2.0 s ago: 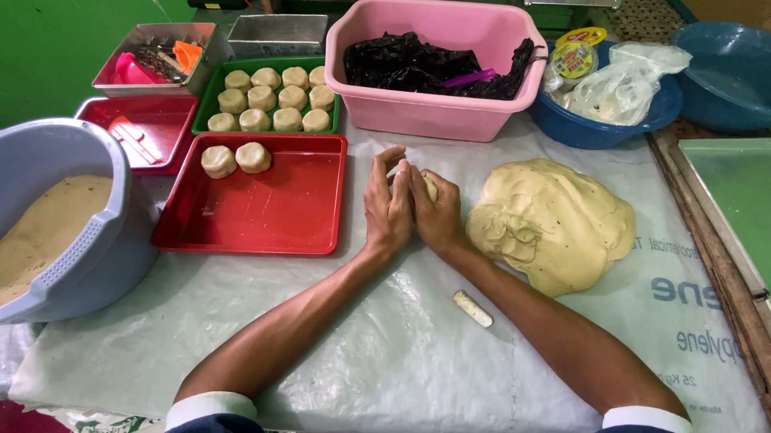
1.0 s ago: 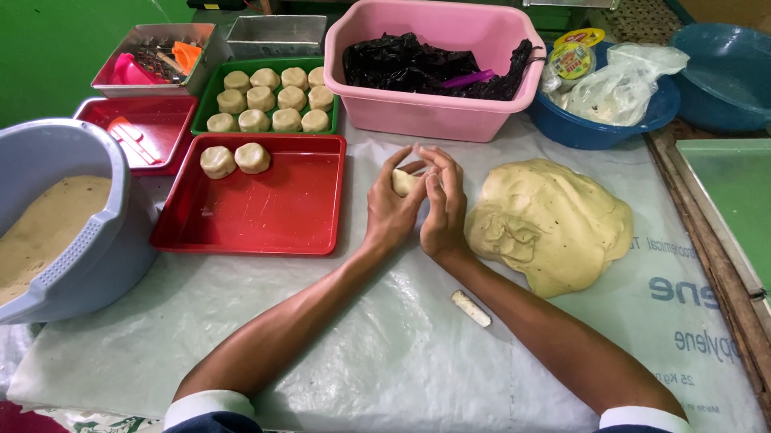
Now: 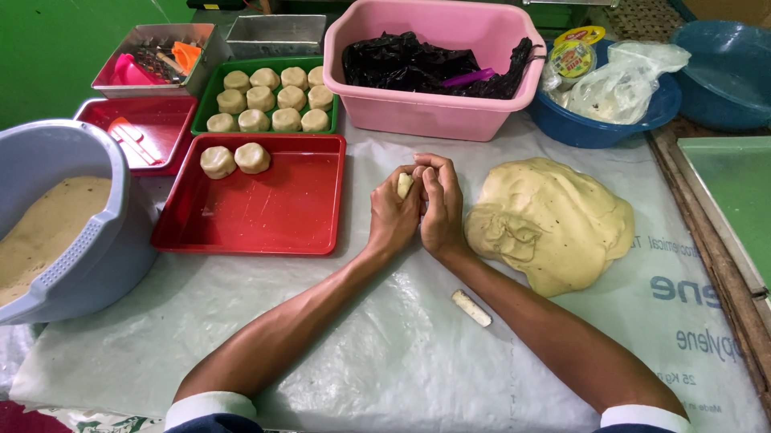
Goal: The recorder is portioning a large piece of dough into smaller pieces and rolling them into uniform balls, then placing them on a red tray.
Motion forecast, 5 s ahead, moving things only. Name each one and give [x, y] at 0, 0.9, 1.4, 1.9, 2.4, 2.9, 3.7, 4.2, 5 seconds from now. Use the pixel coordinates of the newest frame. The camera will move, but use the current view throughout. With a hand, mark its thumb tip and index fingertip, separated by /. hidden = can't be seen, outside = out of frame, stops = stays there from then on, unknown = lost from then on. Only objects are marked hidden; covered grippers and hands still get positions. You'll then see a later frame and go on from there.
small dough ball: [406, 185] [407, 189] [399, 192] [408, 189] [461, 208] [485, 214] [495, 227] [492, 226] [488, 225]
small strip of dough: hidden hidden hidden hidden hidden [529, 213] [533, 213] [539, 206] [560, 186]
left hand: [419, 173]/[429, 174] [415, 182]/[429, 182] [417, 175]/[422, 207] [432, 195]/[415, 166] [494, 207]/[489, 207] [515, 221]/[515, 213] [523, 231]/[515, 218] [515, 224]/[512, 218] [512, 223]/[514, 216]
right hand: [429, 170]/[414, 156] [430, 168]/[415, 165] [420, 167]/[413, 168] [455, 197]/[452, 188] [512, 234]/[520, 218] [534, 220]/[527, 216] [521, 222]/[525, 207] [535, 207]/[527, 196] [547, 199]/[549, 180]

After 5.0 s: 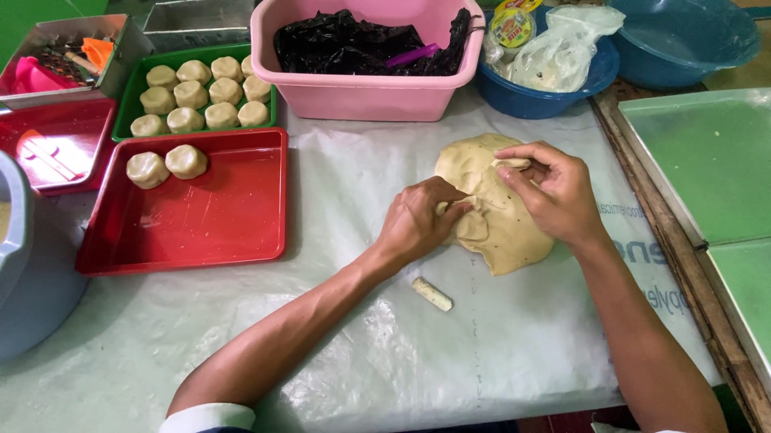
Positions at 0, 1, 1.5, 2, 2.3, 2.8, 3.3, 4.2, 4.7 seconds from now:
small dough ball: [442, 209] [450, 207] [454, 205] [395, 190] [361, 195] [366, 198] stops
small strip of dough: [511, 164] [503, 173] [504, 171] [440, 162] hidden hidden hidden hidden hidden
left hand: [466, 206]/[467, 198] [471, 219]/[463, 217] [469, 212]/[468, 200] [393, 157]/[401, 168] [372, 173]/[377, 169] [378, 189]/[378, 171] [376, 187]/[373, 173] [378, 188]/[377, 170] [340, 168]/[377, 169]
right hand: [499, 178]/[500, 157] [489, 182]/[486, 165] [489, 187]/[487, 163] [451, 176]/[438, 149] [369, 191]/[359, 172] [399, 206]/[393, 166] [402, 199]/[392, 172] [402, 200]/[387, 174] [401, 201]/[384, 175]

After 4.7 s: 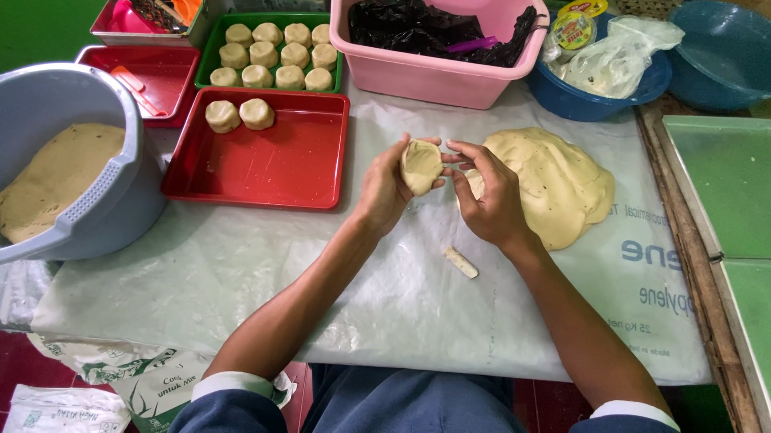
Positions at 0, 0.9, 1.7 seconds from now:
left hand: [405, 132]/[437, 139] [441, 157]/[440, 149] [422, 142]/[438, 140]
right hand: [457, 170]/[447, 143] [455, 170]/[446, 148] [446, 184]/[455, 139]

